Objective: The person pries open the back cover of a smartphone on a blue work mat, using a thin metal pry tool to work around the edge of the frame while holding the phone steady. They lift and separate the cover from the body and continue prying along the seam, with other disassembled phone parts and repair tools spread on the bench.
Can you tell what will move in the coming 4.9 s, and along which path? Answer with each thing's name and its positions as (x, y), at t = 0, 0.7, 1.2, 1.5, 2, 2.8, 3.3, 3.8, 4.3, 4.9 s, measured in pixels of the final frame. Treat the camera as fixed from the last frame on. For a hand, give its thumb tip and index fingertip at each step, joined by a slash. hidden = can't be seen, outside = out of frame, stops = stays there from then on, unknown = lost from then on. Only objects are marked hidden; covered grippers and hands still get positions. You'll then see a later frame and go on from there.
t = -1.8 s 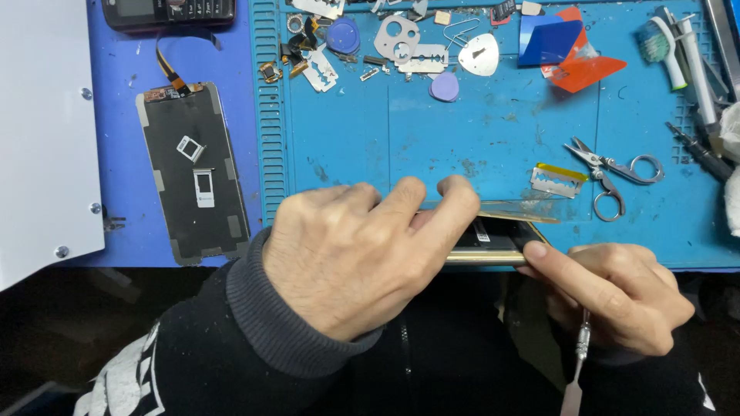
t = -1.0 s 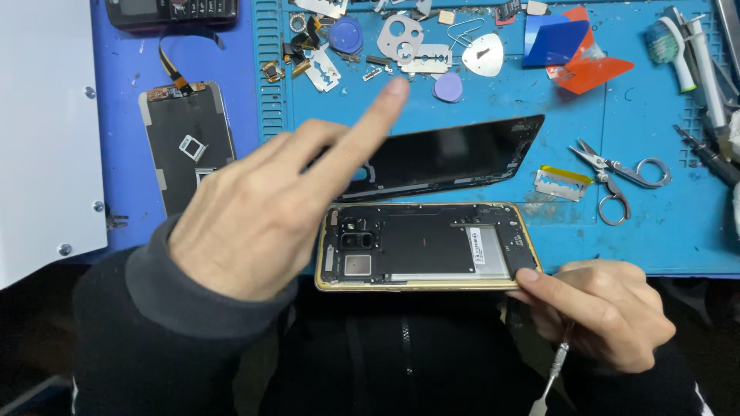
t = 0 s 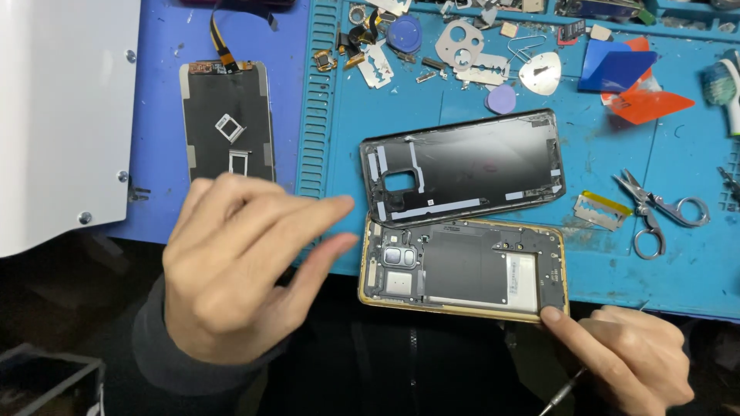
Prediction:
black phone back cover: (462, 168) (462, 168) (462, 168) (462, 168) (462, 168) (519, 168) (532, 159) (354, 216) (367, 191) (376, 175)
gold-framed smartphone body: (462, 267) (468, 248) (467, 249) (469, 251) (473, 264) (476, 290) (495, 306) (544, 294) (558, 236) (535, 269)
thin metal pry tool: (575, 381) (566, 352) (655, 285) (714, 240) (573, 283) (568, 298) (601, 379) (647, 368) (623, 340) (610, 358)
left hand: (346, 236)/(343, 205) (379, 250)/(391, 251) (390, 271)/(388, 256) (390, 272)/(388, 256) (417, 246)/(391, 184) (496, 221)/(501, 112) (510, 175)/(502, 156) (328, 222)/(330, 217) (315, 193)/(325, 187) (291, 246)/(315, 212)
right hand: (551, 332)/(553, 309) (556, 316)/(542, 289) (733, 228)/outside (652, 234)/(682, 198) (511, 325)/(550, 251) (549, 314)/(550, 270) (576, 339)/(573, 325) (661, 358)/(623, 308) (645, 326)/(628, 281) (604, 323)/(594, 300)

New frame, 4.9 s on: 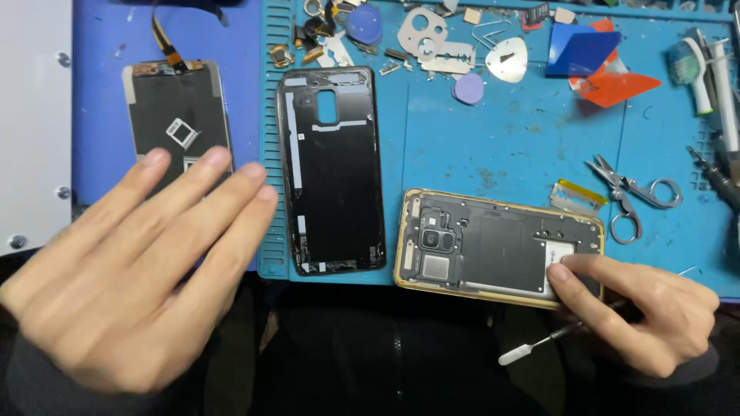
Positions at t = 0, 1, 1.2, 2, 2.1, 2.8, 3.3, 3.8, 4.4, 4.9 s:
gold-framed smartphone body: (499, 250) (513, 230) (515, 239) (527, 252) (527, 252) (513, 232) (517, 237) (514, 231) stops
thin metal pry tool: (572, 327) (687, 202) (702, 192) (643, 214) (643, 214) (664, 226) (677, 234) (675, 226) (670, 221) (690, 230)
small metal scissors: (628, 194) (689, 189) (677, 178) (709, 175) stops
razor blade with yellow tape: (577, 198) (577, 198) (577, 198) (588, 203) (583, 205) (680, 148) stops
left hand: (241, 233)/(263, 198) (567, 281)/(579, 260) (577, 280)/(589, 221) (568, 308)/(576, 320) (555, 310)/(567, 328) (532, 293)/(547, 297) (533, 295)/(546, 300) (525, 296)/(543, 298) (524, 286)/(541, 293) (527, 287)/(543, 295)
right hand: (566, 296)/(553, 273) (646, 171)/(663, 147) (668, 167)/(699, 150) (604, 222)/(632, 202) (619, 207)/(650, 194) unknown

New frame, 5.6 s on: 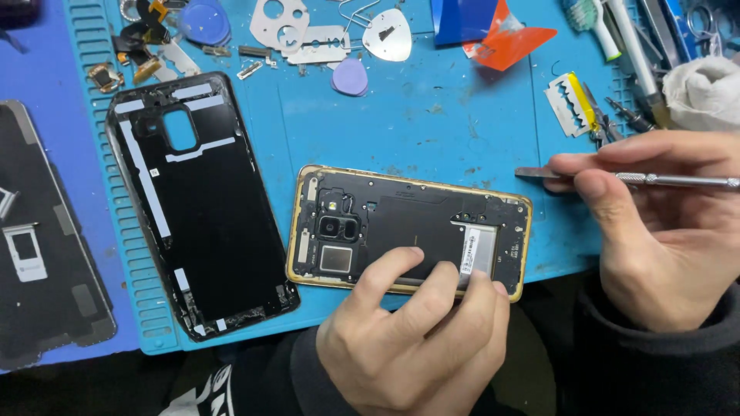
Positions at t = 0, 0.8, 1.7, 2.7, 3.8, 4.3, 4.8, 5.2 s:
gold-framed smartphone body: (409, 233) (398, 211) (395, 217) (393, 214) (396, 215) (397, 216) (396, 214) (394, 210)
thin metal pry tool: (653, 179) (670, 164) (622, 123) (629, 117) (620, 124) (675, 103) (582, 149) (543, 219)
left hand: (494, 284)/(506, 290) (500, 256)/(504, 186) (461, 227)/(494, 195) (464, 223)/(495, 193) (465, 217)/(493, 192) (470, 215)/(495, 193) (469, 238)/(482, 199) (464, 231)/(474, 198)
right hand: (581, 168)/(634, 146) (634, 162)/(600, 154) (599, 127)/(644, 84) (594, 124)/(646, 92) (588, 126)/(644, 91) (646, 113)/(685, 71) (522, 170)/(521, 144) (558, 179)/(516, 135)

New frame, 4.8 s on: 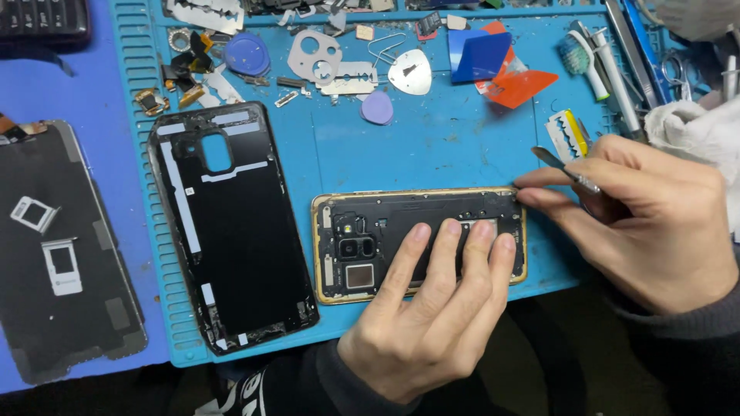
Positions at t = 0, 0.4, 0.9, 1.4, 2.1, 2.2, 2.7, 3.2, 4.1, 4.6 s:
gold-framed smartphone body: (419, 244) (416, 240) (416, 240) (414, 241) (413, 249) (415, 249) (413, 245) (419, 247) (416, 255) (419, 259)
thin metal pry tool: (590, 185) (553, 248) (549, 210) (671, 109) (641, 202) (649, 221) (637, 218) (676, 164) (704, 343) (685, 200)
left hand: (490, 267)/(504, 232) (487, 261)/(498, 231) (492, 251)/(498, 226) (485, 252)/(499, 229) (487, 256)/(503, 238) (489, 256)/(504, 238) (482, 255)/(504, 234) (493, 265)/(508, 236) (485, 281)/(507, 247) (491, 279)/(511, 249)
right hand: (533, 202)/(533, 179) (565, 209)/(526, 170) (538, 188)/(547, 166) (609, 154)/(633, 161) (599, 195)/(634, 181) (602, 206)/(640, 183) (580, 207)/(618, 195) (619, 168)/(605, 162) (676, 350)/(679, 360) (675, 213)/(658, 219)

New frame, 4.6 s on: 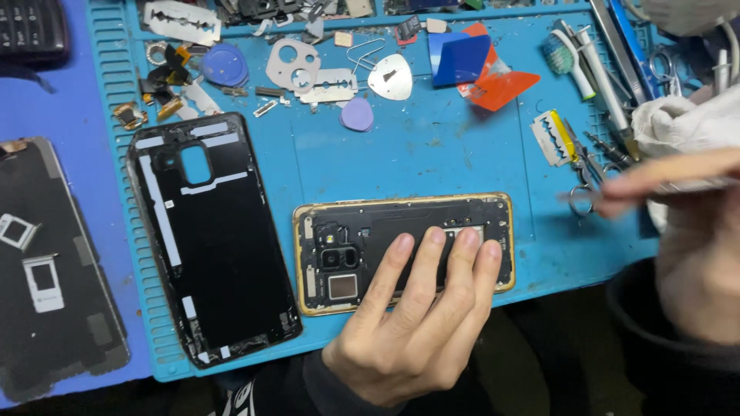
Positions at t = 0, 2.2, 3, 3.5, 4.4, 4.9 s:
gold-framed smartphone body: (404, 252) (399, 241) (424, 249) stops
thin metal pry tool: (682, 187) (570, 197) (634, 213) (631, 210) (635, 201) (641, 194)
left hand: (476, 271)/(494, 239) (458, 239)/(460, 231) (489, 253)/(509, 233) stops
right hand: (672, 201)/(655, 207) (594, 192)/(573, 188) (577, 210)/(609, 196) (559, 202)/(572, 212) (579, 203)/(613, 184) (583, 196)/(617, 174)

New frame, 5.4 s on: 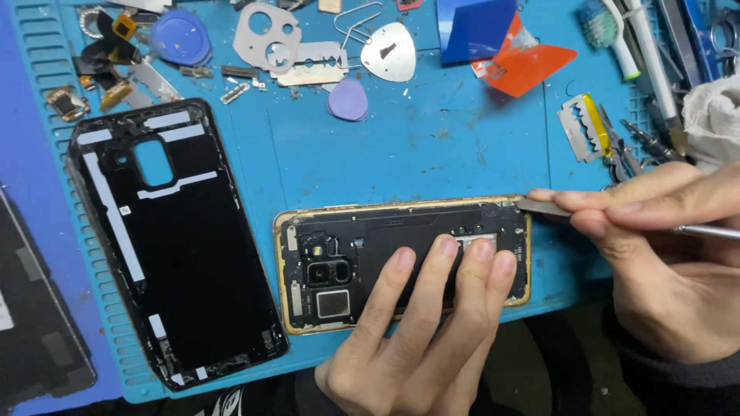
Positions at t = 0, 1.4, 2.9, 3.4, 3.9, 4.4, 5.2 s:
thin metal pry tool: (659, 226) (647, 239) (646, 254) (640, 260) (647, 255) (663, 218) (674, 217)
left hand: (482, 275)/(508, 255) (480, 269)/(506, 250) (481, 272)/(505, 253) (485, 273)/(509, 256) (483, 271)/(507, 255) (485, 279)/(509, 261) (485, 289)/(510, 272)
right hand: (587, 218)/(634, 199) (565, 224)/(603, 226) (566, 235)/(601, 241) (564, 238)/(592, 247) (570, 225)/(601, 241) (599, 211)/(645, 203) (607, 210)/(653, 196)

